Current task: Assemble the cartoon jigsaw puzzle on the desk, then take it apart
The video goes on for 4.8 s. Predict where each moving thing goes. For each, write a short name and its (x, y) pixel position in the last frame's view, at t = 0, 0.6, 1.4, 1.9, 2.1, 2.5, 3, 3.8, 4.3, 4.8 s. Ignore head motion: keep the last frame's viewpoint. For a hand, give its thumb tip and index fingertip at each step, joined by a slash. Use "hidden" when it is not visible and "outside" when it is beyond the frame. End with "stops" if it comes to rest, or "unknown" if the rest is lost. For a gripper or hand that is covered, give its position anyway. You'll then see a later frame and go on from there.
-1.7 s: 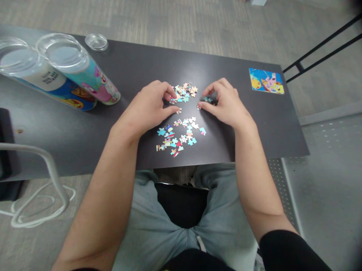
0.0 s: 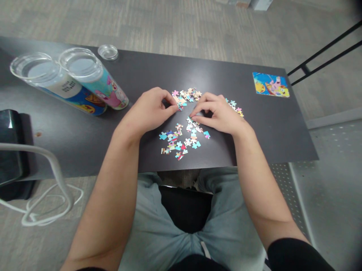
red, white and blue jigsaw piece: hidden hidden hidden hidden (176, 98) (180, 114) (179, 118) stops
left hand: (177, 109)/(174, 110) (183, 110)/(179, 111) (171, 106)/(167, 104) (176, 108)/(174, 103) (170, 99)/(172, 100) (179, 113)/(174, 115) (178, 109)/(175, 104) (172, 110)/(171, 102) (173, 109)/(168, 105) (174, 105)/(171, 101)
right hand: (192, 120)/(191, 120) (188, 110)/(193, 114) (210, 105)/(214, 101) (200, 109)/(201, 107) (200, 109)/(201, 107) (200, 109)/(200, 106) (199, 110)/(199, 106) (199, 110)/(198, 106) (199, 111)/(196, 106) (184, 113)/(180, 110)

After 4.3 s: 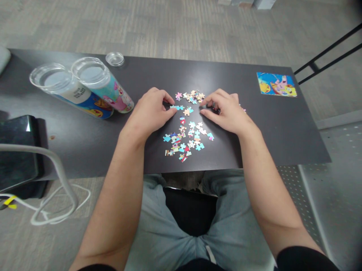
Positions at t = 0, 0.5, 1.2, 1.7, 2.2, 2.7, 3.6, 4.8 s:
turquoise jigsaw piece: (177, 108) (178, 102) (177, 103) (176, 102) (179, 102) (194, 105) (208, 106) hidden
left hand: (176, 112)/(172, 108) (177, 107)/(175, 103) (176, 107)/(176, 103) (172, 107)/(174, 101) (178, 107)/(176, 104) (192, 108)/(189, 107) (183, 117)/(178, 112) (202, 103)/(191, 110)
right hand: (202, 112)/(199, 108) (187, 115)/(183, 112) (186, 116)/(185, 114) (200, 115)/(196, 110) (194, 121)/(189, 116) (192, 105)/(196, 110) (210, 102)/(214, 103) (195, 94)/(193, 95)

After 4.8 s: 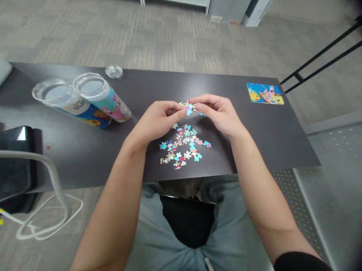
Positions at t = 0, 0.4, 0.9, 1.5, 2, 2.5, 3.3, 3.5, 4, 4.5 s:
blue and pink jigsaw piece: (189, 110) (188, 110) (181, 111) (169, 132) stops
left hand: (196, 113)/(187, 118) (195, 113)/(184, 119) (183, 110)/(178, 116) (171, 130)/(163, 131) (167, 121)/(162, 122) (168, 121)/(162, 122) (169, 121)/(163, 122) stops
right hand: (190, 105)/(188, 105) (188, 106)/(187, 106) (191, 105)/(189, 104) (192, 114)/(192, 109) (201, 112)/(199, 110) unknown

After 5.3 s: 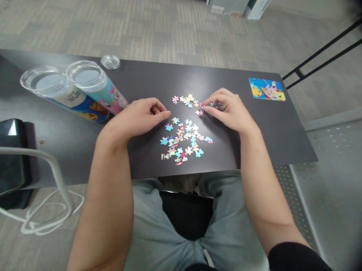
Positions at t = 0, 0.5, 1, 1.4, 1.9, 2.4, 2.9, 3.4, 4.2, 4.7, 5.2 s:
cream jigsaw piece: hidden hidden hidden hidden (191, 99) (191, 99) (191, 99) (195, 102) (195, 105) stops
left hand: (170, 115)/(164, 117) (171, 115)/(164, 117) (171, 116)/(165, 117) (180, 113)/(180, 105) (187, 111)/(190, 102) (192, 113)/(192, 111) (179, 118)/(181, 116) (179, 115)/(181, 108) (180, 110)/(186, 105) (179, 103)/(180, 100) (171, 102)/(170, 96)
right hand: (201, 110)/(200, 108) (210, 104)/(204, 104) (192, 114)/(185, 114) (194, 112)/(190, 110) (203, 111)/(201, 110) (199, 113)/(201, 113) (192, 109)/(191, 104) (196, 109)/(198, 105) (198, 110)/(198, 109) (195, 108)/(195, 106) (196, 108)/(194, 102)

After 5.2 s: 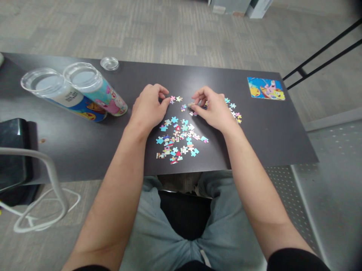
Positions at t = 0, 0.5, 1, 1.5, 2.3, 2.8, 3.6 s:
pink jigsaw piece: (173, 99) (173, 101) (173, 101) (178, 107) (178, 108) hidden hidden
left hand: (168, 102)/(167, 96) (171, 104)/(170, 102) (172, 105)/(173, 102) (175, 110)/(177, 106) (167, 111)/(169, 100) (165, 106)/(170, 98) (169, 108)/(168, 102)
right hand: (193, 108)/(191, 102) (192, 115)/(181, 112) (200, 124)/(195, 112) (182, 115)/(175, 101) (181, 125)/(176, 111) (173, 127)/(172, 106) (209, 118)/(237, 97)

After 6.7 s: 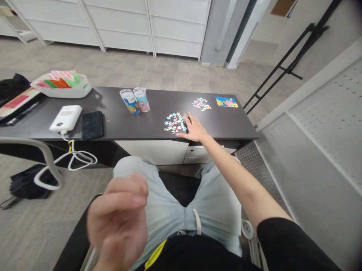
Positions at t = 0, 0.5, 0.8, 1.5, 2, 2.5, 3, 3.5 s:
left hand: (159, 209)/(174, 192) (160, 193)/(165, 193) (161, 187)/(167, 180) (174, 125)/(173, 116) (176, 126)/(174, 116) (175, 123)/(172, 114) (174, 121)/(171, 113) (162, 115)/(159, 109)
right hand: (174, 136)/(184, 115) (162, 124)/(170, 113) (173, 115)/(175, 108) (180, 117)/(180, 110) (181, 113)/(180, 107) (182, 112)/(181, 108) (184, 117)/(184, 112) (183, 122)/(184, 114)

